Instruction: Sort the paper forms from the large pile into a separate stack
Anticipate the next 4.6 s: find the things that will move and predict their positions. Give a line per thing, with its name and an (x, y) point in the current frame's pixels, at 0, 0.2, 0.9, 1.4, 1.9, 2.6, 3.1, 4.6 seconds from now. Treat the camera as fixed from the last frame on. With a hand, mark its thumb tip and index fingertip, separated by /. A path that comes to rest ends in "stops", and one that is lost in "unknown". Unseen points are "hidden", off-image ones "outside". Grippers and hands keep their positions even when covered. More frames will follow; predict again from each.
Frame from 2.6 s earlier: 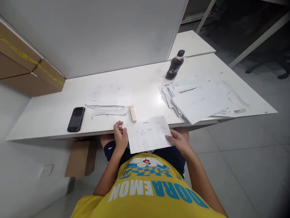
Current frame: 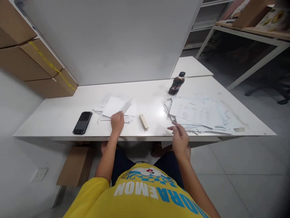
white form with faint stamp: (117, 107) (118, 108) (117, 105) (140, 115) (150, 118) (153, 126) (153, 141) (157, 131)
left hand: (122, 113)/(123, 111) (129, 115)/(126, 108) (130, 113)/(125, 106) (140, 124)/(140, 120) (147, 136)/(142, 120) (134, 128)/(135, 128) (139, 148)/(138, 152) (143, 138)/(142, 139)
right hand: (175, 126)/(172, 123) (160, 129)/(157, 126) (160, 130)/(157, 128) (158, 125)/(154, 121) (163, 122)/(161, 119) (167, 128)/(165, 126) (174, 144)/(171, 141) (146, 130)/(144, 121)

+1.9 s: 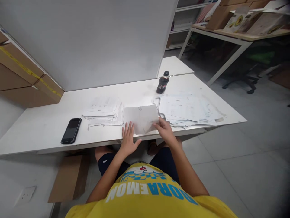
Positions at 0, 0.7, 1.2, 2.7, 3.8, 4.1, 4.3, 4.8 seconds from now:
white form with faint stamp: (141, 119) (144, 127) (146, 142) (149, 131) (186, 107) stops
left hand: (140, 137)/(134, 123) (127, 131)/(128, 131) (133, 150)/(132, 154) (136, 140)/(136, 141) (141, 130)/(141, 120) (125, 121)/(121, 110) (112, 113)/(104, 107) (109, 107)/(107, 104)
right hand: (153, 123)/(151, 120) (157, 127)/(155, 125) (165, 142)/(163, 139) (138, 132)/(135, 123) (181, 119)/(178, 111) (184, 130)/(181, 122) (187, 137)/(182, 131) (180, 134)/(175, 130)

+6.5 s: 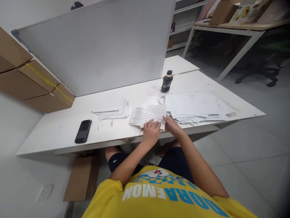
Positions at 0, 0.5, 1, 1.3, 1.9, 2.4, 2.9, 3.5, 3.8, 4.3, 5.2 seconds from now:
white form with dense text: (148, 116) (155, 114) (154, 124) (152, 136) (159, 137) (158, 132) (159, 129) (188, 106) stops
white form with faint markings: hidden hidden hidden hidden hidden hidden hidden hidden (111, 106) (115, 103) (142, 121)
left hand: (159, 128)/(161, 123) (139, 117)/(133, 112) (136, 129)/(135, 129) (125, 132)/(121, 127) (145, 128)/(146, 119) (143, 129)/(147, 123) (141, 129)/(147, 124) (125, 115)/(126, 109) (116, 105)/(117, 104) (113, 106)/(115, 108) (126, 130)/(118, 122)
right hand: (161, 115)/(156, 115) (168, 115)/(168, 113) (165, 122)/(164, 122) (166, 132)/(163, 130) (173, 139)/(169, 134) (172, 135)/(169, 129) unknown

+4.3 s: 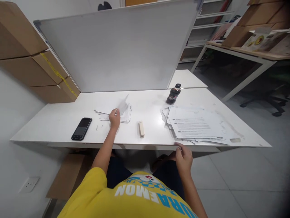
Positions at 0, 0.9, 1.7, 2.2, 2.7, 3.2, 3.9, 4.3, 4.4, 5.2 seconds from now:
white form with faint markings: (120, 107) (144, 131) (150, 136) (151, 154) (152, 149) (151, 146) (149, 150) (148, 143) (155, 143) (193, 119)
left hand: (117, 110)/(119, 112) (127, 137)/(119, 127) (130, 132)/(128, 129) (136, 141)/(135, 136) (134, 137)/(137, 132) (134, 132)/(137, 131) (133, 137)/(133, 135) (144, 125)/(143, 121) (148, 125)/(146, 121) (115, 110)/(115, 108)
right hand: (179, 149)/(175, 145) (157, 138)/(156, 136) (166, 140)/(164, 138) (168, 155)/(167, 145) (171, 152)/(170, 144) (151, 137)/(142, 133) (144, 165)/(143, 152) (148, 162)/(157, 144) (155, 154)/(162, 140) (180, 129)/(183, 122)

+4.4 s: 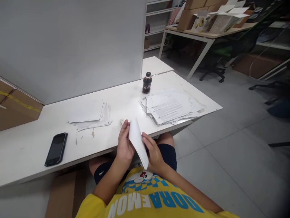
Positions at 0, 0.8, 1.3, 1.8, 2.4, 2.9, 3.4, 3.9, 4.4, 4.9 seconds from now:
white form with faint markings: (138, 142) (167, 105) stops
plain white paper sheets: hidden (93, 112) (124, 124) (128, 125) (130, 128) (134, 146) (139, 144) (137, 146) (140, 146) (137, 160)
small cream stapler: (123, 123) (123, 123) (123, 123) (123, 123) (123, 123) (123, 123) (123, 123) (124, 131) (126, 131) (126, 129)
left hand: (127, 125)/(125, 121) (92, 118)/(91, 115) (106, 132)/(106, 126) (114, 140)/(115, 139) (113, 144)/(114, 137) (119, 156)/(118, 154) (124, 152)/(125, 154) (123, 150)/(125, 151) (126, 155)/(126, 155) (129, 170)/(130, 163)
right hand: (141, 153)/(143, 137) (159, 117)/(160, 110) (141, 126)/(139, 124) (144, 126)/(145, 124) (141, 129)/(141, 125) (147, 144)/(146, 138) (152, 138)/(150, 132) (133, 140)/(125, 138) (133, 144)/(126, 138) (151, 167)/(140, 165)

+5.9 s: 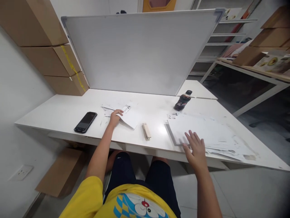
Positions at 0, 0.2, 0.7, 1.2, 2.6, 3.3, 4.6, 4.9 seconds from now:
white form with dark logo: (129, 116) (130, 117) (133, 115) (134, 112) (133, 112) (134, 114) (107, 105) (128, 98)
left hand: (119, 119)/(123, 117) (120, 119)/(123, 117) (125, 116)/(122, 107) (120, 110)/(120, 112) (129, 116)/(129, 113) (129, 113)/(127, 110) (106, 108)/(100, 102) (121, 111)/(119, 108)
right hand: (184, 143)/(183, 133) (162, 128)/(163, 120) (143, 115)/(147, 110) (146, 113)/(150, 110) (145, 114)/(144, 110) (145, 114)/(147, 109) (150, 114)/(146, 112) (154, 111)/(152, 107)

